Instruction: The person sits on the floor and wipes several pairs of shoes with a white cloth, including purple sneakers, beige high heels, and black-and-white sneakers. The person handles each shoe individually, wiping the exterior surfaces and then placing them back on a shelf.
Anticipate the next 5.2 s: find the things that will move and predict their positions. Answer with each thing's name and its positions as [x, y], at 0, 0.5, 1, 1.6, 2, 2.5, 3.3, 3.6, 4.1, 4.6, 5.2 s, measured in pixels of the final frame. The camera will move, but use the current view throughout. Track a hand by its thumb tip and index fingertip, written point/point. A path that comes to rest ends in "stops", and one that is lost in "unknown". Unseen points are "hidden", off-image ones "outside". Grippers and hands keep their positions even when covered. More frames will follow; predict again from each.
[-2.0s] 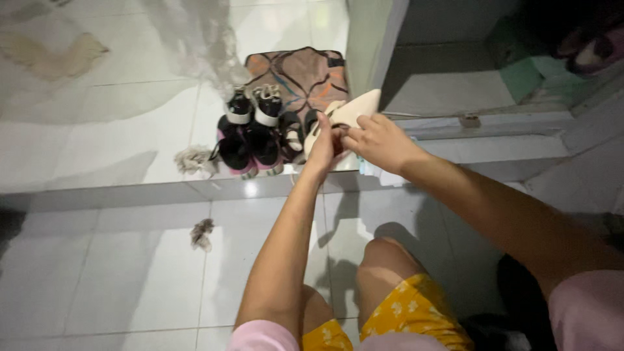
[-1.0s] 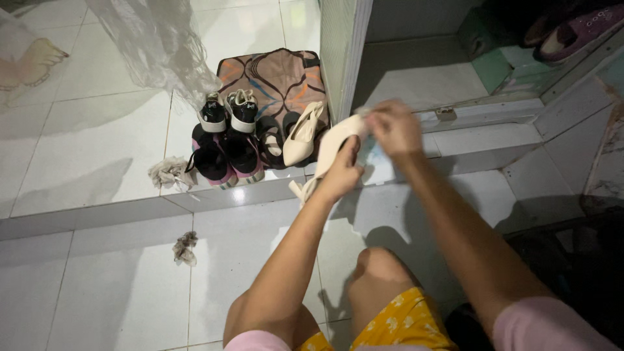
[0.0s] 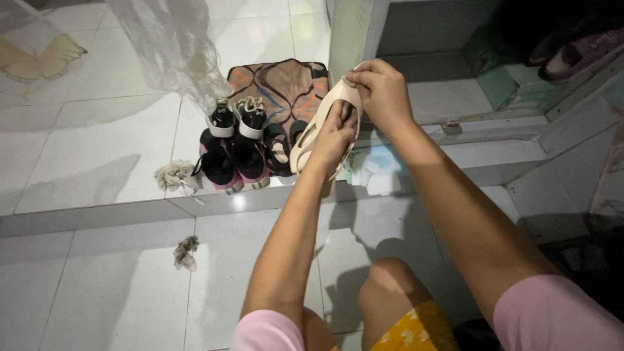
beige slingback high heel: [336, 112] [334, 116] [336, 116] [338, 119] [338, 120] [344, 120] [350, 127] [335, 141] [336, 127] [346, 116] [339, 115]
small white wiping cloth: [351, 78] [337, 87] [337, 93] [338, 100] [337, 138] hidden hidden hidden [379, 102] [349, 92] [366, 179]
left hand: [352, 138]/[346, 95] [313, 107]/[326, 77] [280, 95]/[343, 77] [268, 110]/[326, 87] [269, 115]/[324, 89] [279, 119]/[336, 95] [393, 153]/[393, 115] [373, 160]/[373, 127] [376, 152]/[369, 103] [287, 94]/[332, 76] [272, 103]/[320, 78]
right hand: [360, 87]/[351, 80] [347, 92]/[337, 90] [346, 95]/[334, 87] [352, 100]/[342, 99] [358, 142]/[340, 138] [355, 134]/[341, 131] [340, 150]/[326, 148] [365, 129]/[352, 122] [383, 92]/[370, 87] [365, 99]/[352, 91] [373, 169]/[369, 170]

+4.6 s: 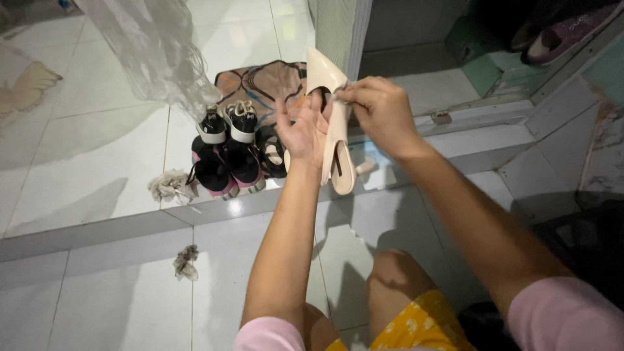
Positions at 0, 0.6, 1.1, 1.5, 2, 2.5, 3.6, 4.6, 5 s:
beige slingback high heel: [335, 119] [329, 119] [338, 106] [361, 118] [342, 120] [352, 125] [339, 108] [331, 108] [338, 117]
small white wiping cloth: [337, 96] [360, 181] [365, 114] [388, 97] [361, 95] hidden [342, 106] [341, 93] hidden
left hand: [276, 101]/[319, 81] [261, 110]/[307, 84] [312, 96]/[342, 85] [307, 95]/[310, 91] [298, 111]/[338, 99] [329, 106]/[349, 106] [316, 105]/[336, 100] [311, 102]/[322, 89] [309, 109]/[336, 97]
right hand: [353, 102]/[340, 95] [366, 170]/[361, 172] [353, 122]/[354, 103] [381, 106]/[377, 100] [366, 110]/[367, 102] [362, 115]/[352, 116] [347, 142]/[340, 119] [340, 131]/[330, 114] [346, 114]/[345, 102]

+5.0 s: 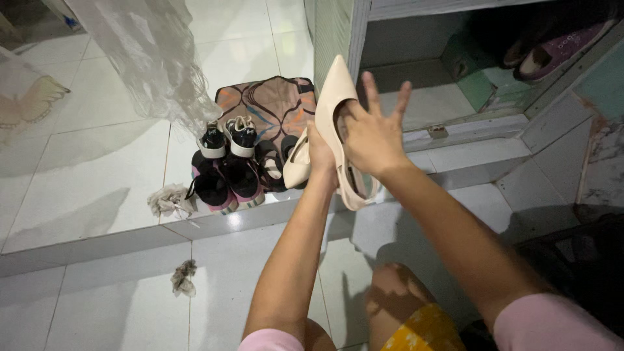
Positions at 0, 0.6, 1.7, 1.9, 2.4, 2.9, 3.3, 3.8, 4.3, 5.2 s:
beige slingback high heel: [338, 132] [342, 128] [324, 127] [323, 127] [326, 130] [317, 133] [312, 141] [310, 137] [311, 140] [342, 138]
small white wiping cloth: hidden hidden [330, 155] [328, 143] [339, 166] [358, 159] [360, 171] [350, 184] [346, 175] hidden
left hand: [310, 124]/[336, 112] [313, 120]/[339, 110] [288, 122]/[313, 105] [282, 120]/[308, 103] [292, 128]/[318, 115] [282, 134]/[301, 114] [282, 156]/[303, 128] [282, 152]/[297, 129] [274, 152]/[298, 122] [311, 127]/[335, 112]
right hand: [346, 129]/[345, 117] [349, 126]/[350, 116] [347, 176]/[337, 152] [346, 166]/[331, 143] [354, 189]/[340, 163] [357, 188]/[344, 173] [368, 174]/[363, 159] [344, 184]/[348, 182] [341, 174]/[343, 168] [335, 100]/[317, 89]

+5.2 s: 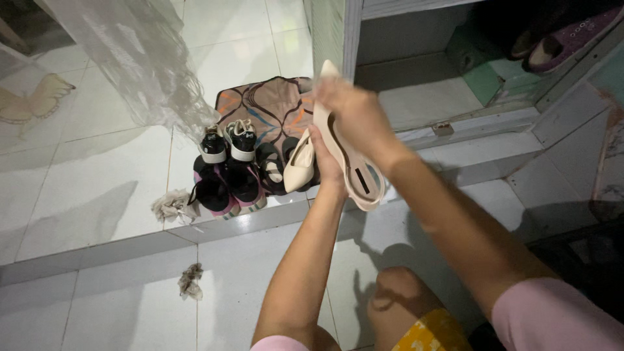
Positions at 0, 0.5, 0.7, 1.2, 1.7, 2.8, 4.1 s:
beige slingback high heel: [341, 141] [349, 152] [343, 153] [384, 178] [400, 134] [379, 109] [379, 109]
beige slingback high heel: [299, 164] [299, 164] [299, 164] [299, 164] [299, 164] [346, 106] [318, 205]
left hand: [310, 131]/[335, 114] [320, 135]/[332, 124] [307, 148]/[337, 139] [359, 171]/[383, 172] [383, 145]/[398, 148] [342, 145]/[341, 145] [280, 150]/[319, 134]
right hand: [332, 103]/[313, 92] [337, 112]/[333, 109] [344, 160]/[331, 153] [394, 200]/[399, 191] [394, 175]/[403, 165] [374, 129]/[371, 118] [331, 123]/[329, 119]

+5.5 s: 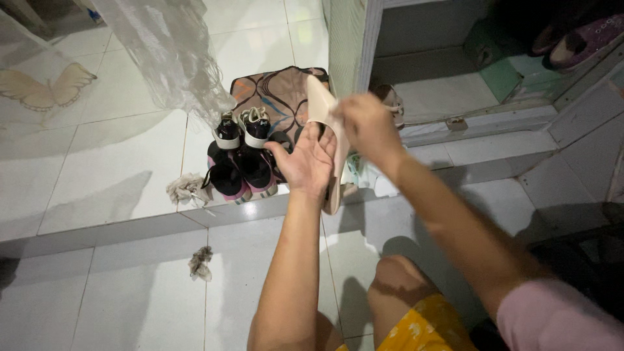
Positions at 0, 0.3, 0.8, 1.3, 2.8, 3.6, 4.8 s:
beige slingback high heel: [330, 132] [328, 139] [320, 145] [342, 131] [329, 142] [311, 141] [328, 142]
small white wiping cloth: [334, 111] [337, 113] [340, 117] hidden [352, 89] [316, 137] hidden
left hand: [263, 143]/[317, 120] [261, 151]/[313, 124] [349, 151]/[343, 126] [367, 153]/[356, 141] [293, 136]/[323, 126] [252, 152]/[294, 122] [262, 150]/[308, 117]
right hand: [343, 116]/[333, 114] [340, 152]/[334, 150] [348, 110]/[342, 108] [353, 112]/[346, 108] [361, 94]/[351, 80] [325, 144]/[321, 138] [352, 209]/[349, 203]

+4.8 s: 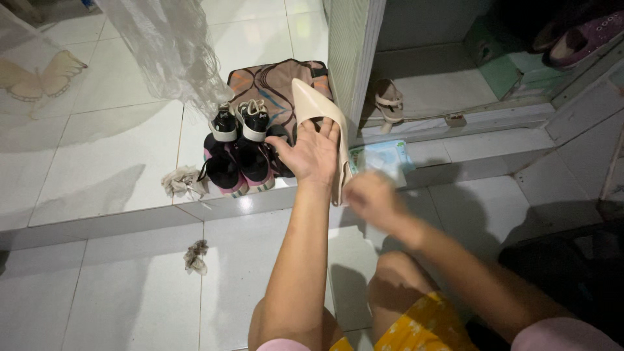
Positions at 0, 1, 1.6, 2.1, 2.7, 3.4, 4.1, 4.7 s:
beige slingback high heel: [330, 132] [357, 111] [372, 100] [357, 102] [340, 89] [320, 71] [316, 114] [321, 108]
small white wiping cloth: hidden hidden hidden hidden [322, 103] [321, 52] [340, 112] [354, 154]
left hand: [262, 139]/[309, 107] [289, 121]/[304, 122] [346, 151]/[366, 155] [334, 149]/[350, 156] [324, 141]/[338, 149] [333, 122]/[348, 116] [331, 154]/[344, 158] [337, 149]/[348, 154]
right hand: [352, 200]/[349, 194] [367, 90]/[373, 74] [383, 73]/[392, 63] [366, 53]/[359, 54] [330, 100]/[326, 97] [332, 54]/[329, 49] [339, 146]/[333, 142] [361, 166]/[353, 160]

